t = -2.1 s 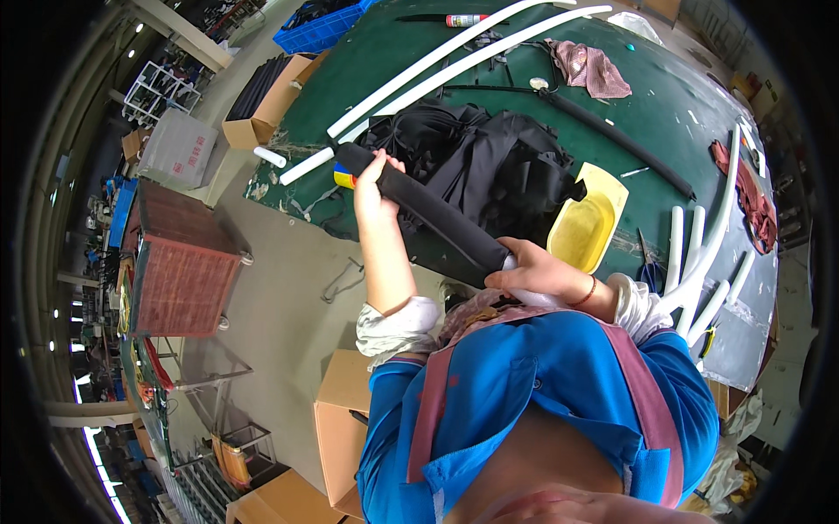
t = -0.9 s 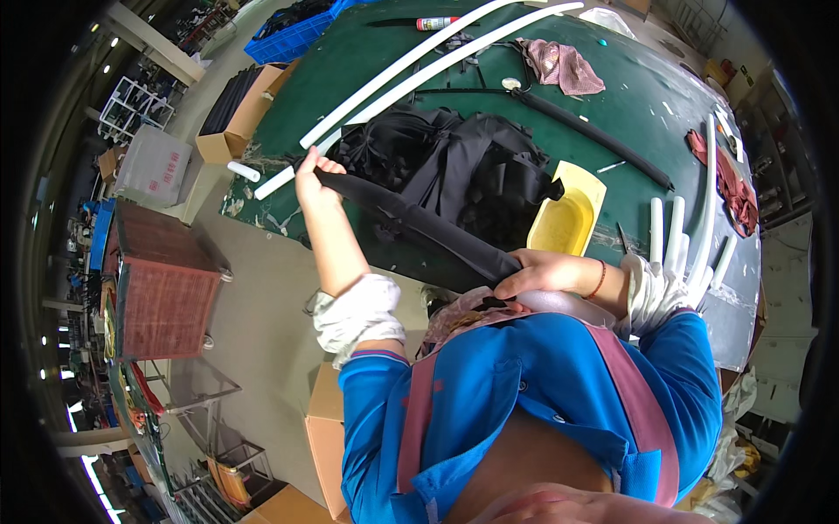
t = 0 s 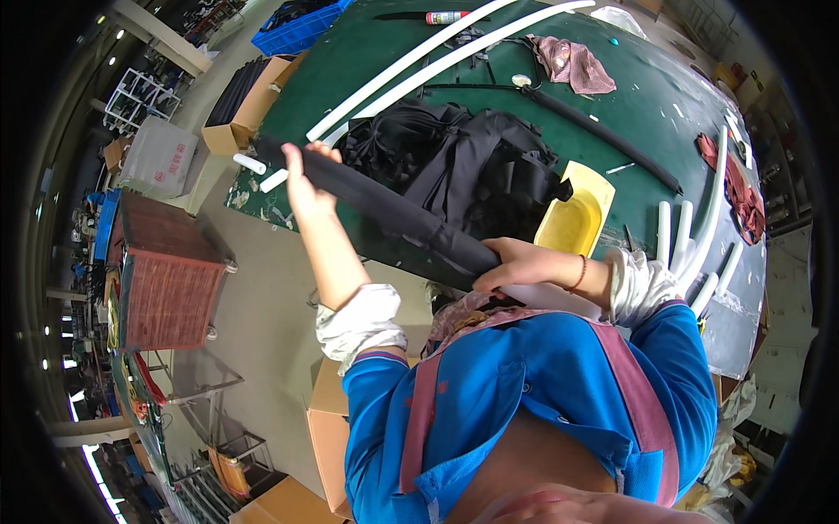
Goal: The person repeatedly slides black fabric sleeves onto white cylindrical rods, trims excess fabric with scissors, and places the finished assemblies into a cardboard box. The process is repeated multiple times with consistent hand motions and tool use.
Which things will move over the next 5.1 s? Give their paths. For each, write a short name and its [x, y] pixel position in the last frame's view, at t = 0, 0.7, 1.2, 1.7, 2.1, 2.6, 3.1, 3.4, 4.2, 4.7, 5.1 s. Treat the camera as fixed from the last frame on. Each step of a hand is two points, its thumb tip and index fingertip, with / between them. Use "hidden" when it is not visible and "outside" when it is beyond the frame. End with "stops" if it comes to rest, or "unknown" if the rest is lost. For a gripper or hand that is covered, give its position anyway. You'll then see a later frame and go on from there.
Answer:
black fabric sleeve: [380, 206] [389, 223] [346, 183] [388, 168] [409, 167] [416, 143] [447, 127] [444, 128] [406, 87] [435, 109] [431, 117]
long white foam tube: [570, 301] [568, 313] [712, 259] [704, 286] [555, 319] [563, 317] [575, 322] [560, 316] [549, 291] [552, 301] [551, 300]
left hand: [286, 145]/[311, 148] [293, 154]/[304, 162] [368, 170]/[356, 160] [424, 179]/[419, 168] [452, 201]/[459, 183] [488, 225]/[490, 197] [518, 220]/[515, 201] [505, 223]/[509, 212] [491, 198]/[489, 185] [511, 235]/[518, 223] [504, 229]/[510, 216]
right hand: [476, 288]/[470, 271] [500, 312]/[489, 307] [492, 312]/[482, 301] [487, 307]/[480, 299] [486, 292]/[485, 283] [518, 177]/[484, 198] [403, 81]/[408, 82] [404, 74]/[414, 76] [392, 101]/[397, 96] [407, 76]/[420, 71] [400, 77]/[418, 68]

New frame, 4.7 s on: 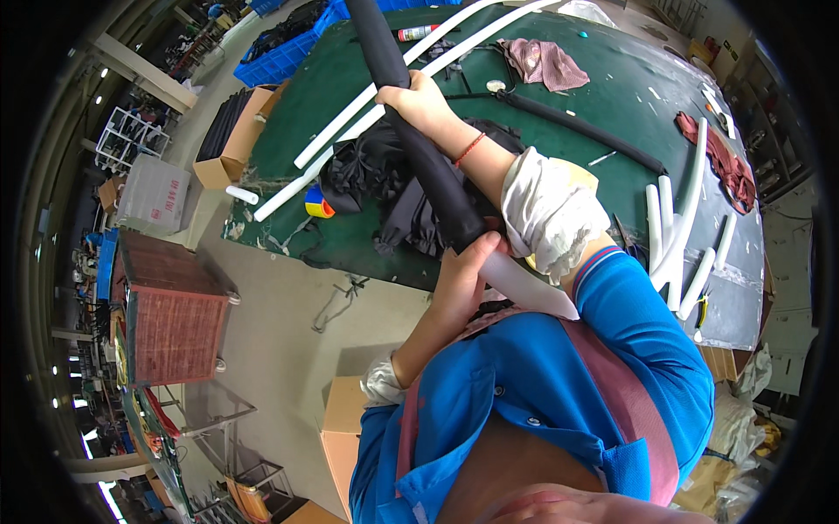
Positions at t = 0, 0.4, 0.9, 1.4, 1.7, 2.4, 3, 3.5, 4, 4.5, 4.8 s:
black fabric sleeve: [406, 124] [405, 132] [410, 133] [344, 185] [357, 191] [414, 322] [439, 300] [439, 297] [438, 309] [455, 316] [455, 316]
long white foam tube: [540, 293] [540, 293] [538, 292] [549, 271] [548, 277] [585, 125] [532, 124] [532, 130] [545, 143] [534, 159] [535, 148]
blue-handled scissors: [629, 246] [629, 246] [629, 246] [629, 246] [629, 246] [629, 246] [625, 264] [568, 253] [532, 249] [529, 285] [590, 267]
left hand: [491, 234]/[498, 222] [483, 229]/[488, 216] [457, 233]/[479, 217] [431, 220]/[430, 197] [447, 245]/[445, 222] [425, 273]/[420, 261] [447, 236]/[454, 233] [450, 232]/[458, 231] [460, 250]/[467, 245] [466, 214]/[502, 230] [469, 212]/[499, 229]
right hand: [378, 96]/[392, 90] [372, 98]/[389, 88] [375, 90]/[390, 100] [458, 263]/[462, 237] [457, 270]/[457, 242] [578, 261]/[575, 254] [616, 273]/[623, 260] [538, 282]/[540, 257] [505, 280]/[500, 253] [520, 299]/[514, 291] [574, 268]/[577, 262]

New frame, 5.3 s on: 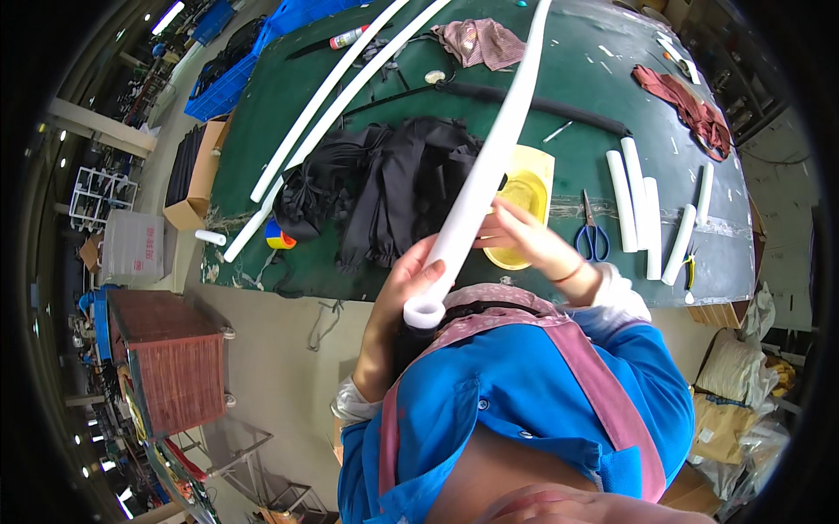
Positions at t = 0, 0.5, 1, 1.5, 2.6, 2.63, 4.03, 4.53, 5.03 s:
black fabric sleeve: [409, 347] [374, 358] [349, 301] [364, 301] [356, 311] [358, 311] hidden hidden hidden
long white foam tube: [501, 144] [595, 139] [595, 120] stops
black fabric sleeve: hidden hidden hidden hidden hidden hidden hidden [401, 228] [431, 234]
left hand: [439, 256]/[450, 239] [368, 314]/[365, 274] [339, 296]/[296, 222] [153, 279]/[154, 237] [309, 302]/[309, 303] [309, 305]/[306, 305] [357, 349]/[351, 345] [411, 255]/[411, 254] [426, 246]/[426, 229]
right hand: [497, 209]/[483, 199] [585, 257]/[606, 233] [353, 325]/[332, 298] [376, 341]/[364, 325] [374, 333]/[363, 315] [374, 333]/[364, 316] [493, 273]/[489, 261] [530, 255]/[530, 249] [434, 233]/[435, 238]

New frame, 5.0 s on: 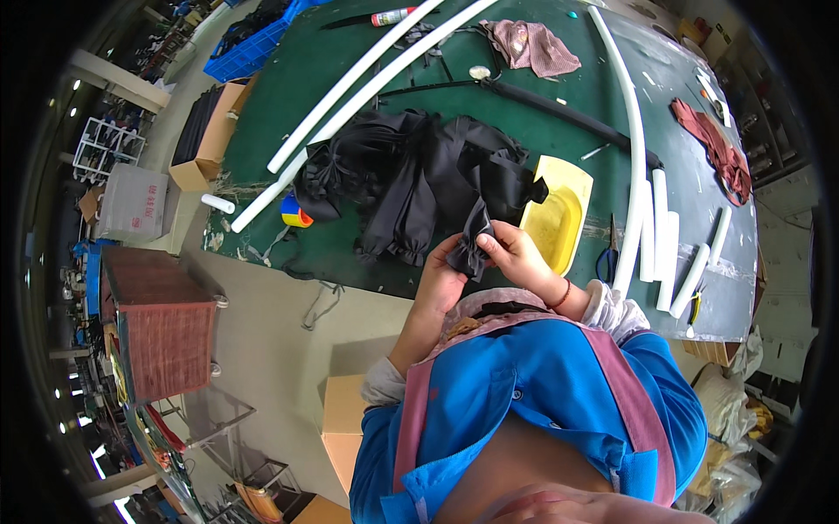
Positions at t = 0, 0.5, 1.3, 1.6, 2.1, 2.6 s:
black fabric sleeve: [472, 238] [459, 269] [466, 266] [472, 261] [467, 255] [453, 252]
left hand: [464, 249]/[466, 231] [448, 279]/[453, 265] [446, 276]/[442, 270] [467, 273]/[461, 269] [463, 265]/[452, 282] [449, 261]/[444, 252]
right hand: [479, 239]/[475, 243] [455, 278]/[465, 242] [475, 250]/[477, 256] [478, 237]/[475, 248] [477, 255]/[483, 246] [465, 275]/[460, 269]

